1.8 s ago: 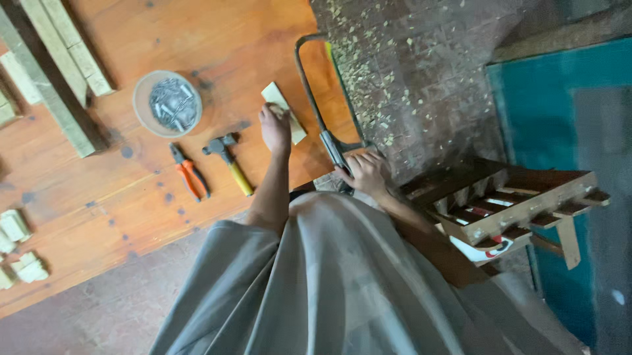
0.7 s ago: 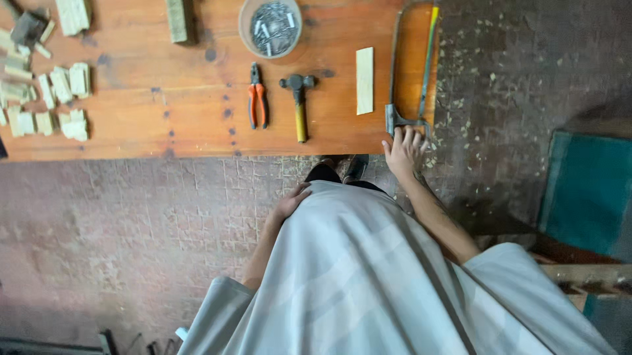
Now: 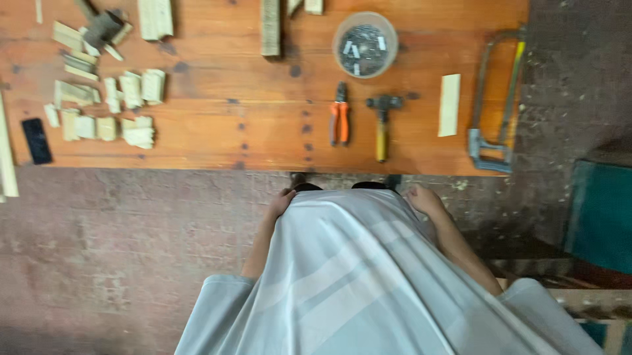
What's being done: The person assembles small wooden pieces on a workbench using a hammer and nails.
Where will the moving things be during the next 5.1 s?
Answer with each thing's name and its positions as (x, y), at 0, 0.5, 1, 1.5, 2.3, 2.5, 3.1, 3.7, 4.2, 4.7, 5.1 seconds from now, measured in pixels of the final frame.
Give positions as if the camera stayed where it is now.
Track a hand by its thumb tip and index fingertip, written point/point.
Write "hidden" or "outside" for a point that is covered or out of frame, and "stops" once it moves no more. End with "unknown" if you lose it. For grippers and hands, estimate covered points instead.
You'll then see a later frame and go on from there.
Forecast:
speckled wooden board with angled tip: (294, 6) (294, 6) (294, 6) (294, 6) outside outside (288, 42) (262, 100) (256, 108) (236, 98) (237, 97)
speckled wooden board with cross lines: (314, 6) (314, 6) (314, 6) (314, 6) outside outside (305, 42) (242, 127) (240, 127) (239, 127) (243, 120)
left hand: (300, 188)/(295, 187) (259, 150)/(261, 154) (258, 166)/(260, 165) (245, 210)/(246, 211) (207, 219)/(211, 224) (200, 211)/(204, 215) (215, 184)/(217, 187) (234, 139)/(223, 96) (230, 143)/(228, 103) (223, 138)/(203, 122) (225, 129)/(215, 108)
right hand: (407, 191)/(411, 188) (344, 194)/(351, 195) (304, 20)/(312, 24) (258, 19)/(283, 1) outside outside (277, 69)/(300, 49) (254, 118)/(270, 112) (285, 111)/(286, 92) (271, 105)/(276, 88) (274, 103)/(280, 88)

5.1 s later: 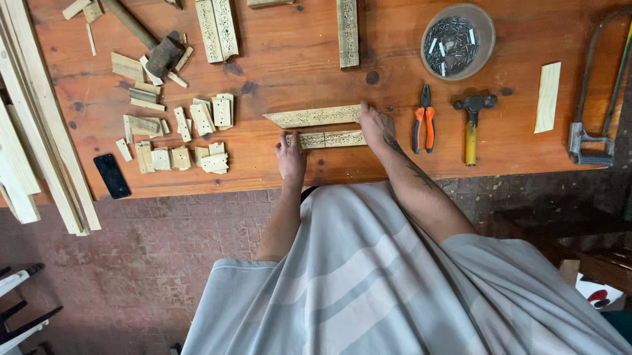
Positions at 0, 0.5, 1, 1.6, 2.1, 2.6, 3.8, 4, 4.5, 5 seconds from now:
speckled wooden board with angled tip: (316, 116) (329, 103) stops
speckled wooden board with cross lines: (324, 140) (332, 133) (334, 128) stops
short dark wooden slat: (144, 126) (144, 126) (144, 126) (144, 126) (144, 126) (144, 126) (144, 126) (143, 122) (143, 117) (291, 165)
left hand: (307, 152)/(297, 132) (311, 145)/(301, 127) (313, 141)/(304, 122) (313, 150)/(300, 135) (243, 189)/(234, 183) (211, 188)/(210, 186) (146, 149)/(138, 140) (145, 139)/(141, 116) (148, 127)/(136, 118) (295, 162)/(290, 156)
right hand: (357, 120)/(363, 104) (374, 109)/(378, 91) (380, 108)/(366, 93) (376, 125)/(379, 109) (402, 164)/(403, 162) (380, 197)/(384, 197) (371, 221)/(378, 218) (380, 219)/(386, 221) (371, 235)/(379, 236) (387, 200)/(392, 199)

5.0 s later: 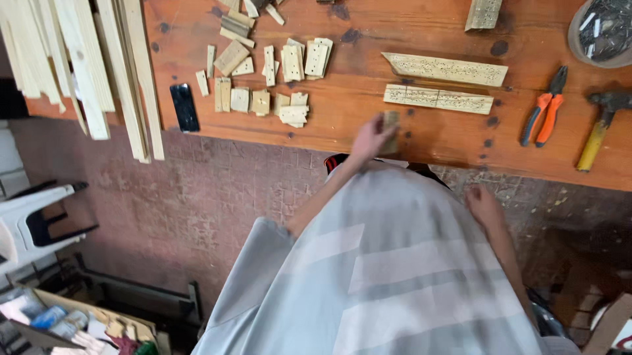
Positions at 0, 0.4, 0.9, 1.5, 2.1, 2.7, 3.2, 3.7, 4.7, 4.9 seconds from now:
short dark wooden slat: (390, 132) (460, 132) (479, 90) (489, 91) (482, 88) stops
left hand: (399, 129)/(392, 122) (465, 130)/(457, 126) (453, 154)/(446, 153) (429, 148)/(423, 147) (418, 156)/(409, 154) (370, 174)/(362, 174) (377, 159)/(368, 156) (368, 158)/(359, 158) (377, 166)/(370, 166) (380, 170)/(372, 169)
right hand: (470, 192)/(473, 192) (465, 148)/(470, 136) (484, 103)/(488, 96) (492, 100)/(496, 108) (501, 103)/(502, 106) (526, 162)/(526, 167) (562, 191)/(559, 193) (502, 194)/(496, 194) (480, 175)/(483, 181) (502, 162)/(502, 168)

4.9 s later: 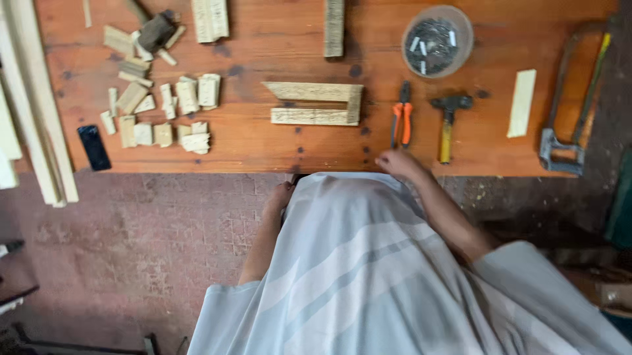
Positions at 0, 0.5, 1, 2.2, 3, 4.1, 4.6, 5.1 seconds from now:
small steel nail: hidden hidden hidden (435, 44) (367, 135) (359, 105) (350, 97) (345, 93)
left hand: (297, 184)/(293, 185) (298, 200)/(298, 200) (296, 205)/(296, 208) (282, 200)/(282, 201) (284, 174)/(280, 174) (297, 156)/(297, 158) (341, 111)/(340, 90) (340, 110)/(338, 88)
right hand: (378, 161)/(383, 167) (447, 45)/(445, 41) (435, 48)/(429, 44) (434, 51)/(432, 40) (366, 136)/(365, 131) (362, 108)/(372, 96) (351, 95)/(355, 99) (346, 90)/(350, 96)

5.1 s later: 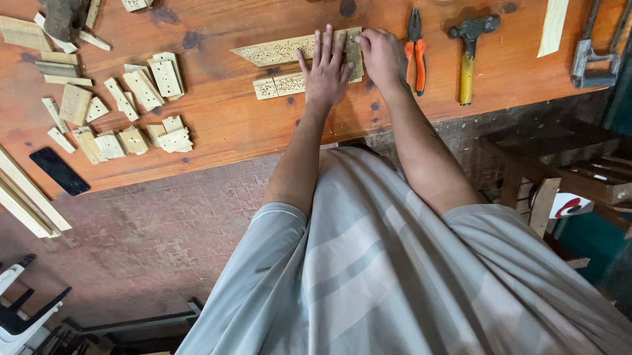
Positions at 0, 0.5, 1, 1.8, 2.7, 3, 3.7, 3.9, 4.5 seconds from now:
hammer with yellow handle: (469, 56) (469, 56) (469, 56) (469, 56) (384, 65) (381, 58) (478, 63) (475, 57) (475, 64)
left hand: (352, 63)/(344, 32) (354, 60)/(346, 30) (355, 60)/(351, 31) (359, 58)/(345, 27) (312, 60)/(295, 34) (312, 60)/(296, 33) (355, 44)/(358, 30) (347, 46)/(348, 35) (346, 69)/(327, 43)
right hand: (358, 34)/(362, 40) (353, 35)/(359, 39) (353, 35)/(358, 43) (452, 49)/(495, 47) (374, 66)/(393, 78) (384, 66)/(392, 67) (466, 71)/(475, 77) (462, 71)/(480, 70) outside

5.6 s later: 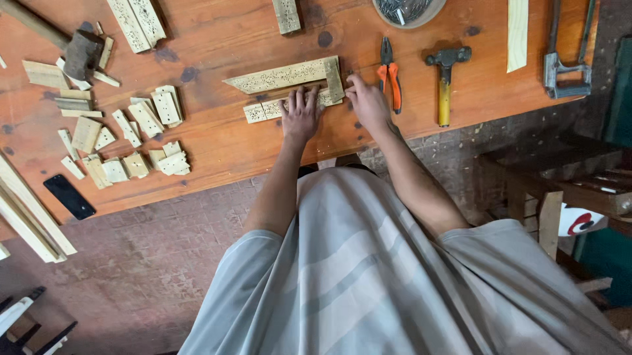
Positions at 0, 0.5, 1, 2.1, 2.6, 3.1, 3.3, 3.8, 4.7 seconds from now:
small steel nail: (346, 90) hidden hidden (331, 92) hidden hidden hidden (342, 90) (337, 102)
left hand: (324, 107)/(316, 87) (321, 105)/(316, 87) (322, 105)/(316, 87) (323, 96)/(331, 95) (330, 99)/(333, 95) (332, 95)/(329, 91) (332, 103)/(333, 89) stops
right hand: (348, 94)/(347, 81) (340, 95)/(342, 84) (337, 96)/(337, 84) (339, 102)/(335, 94) (348, 102)/(345, 91) (353, 86)/(354, 75) (352, 78)/(357, 75) (343, 89)/(343, 87) (340, 97)/(339, 96)

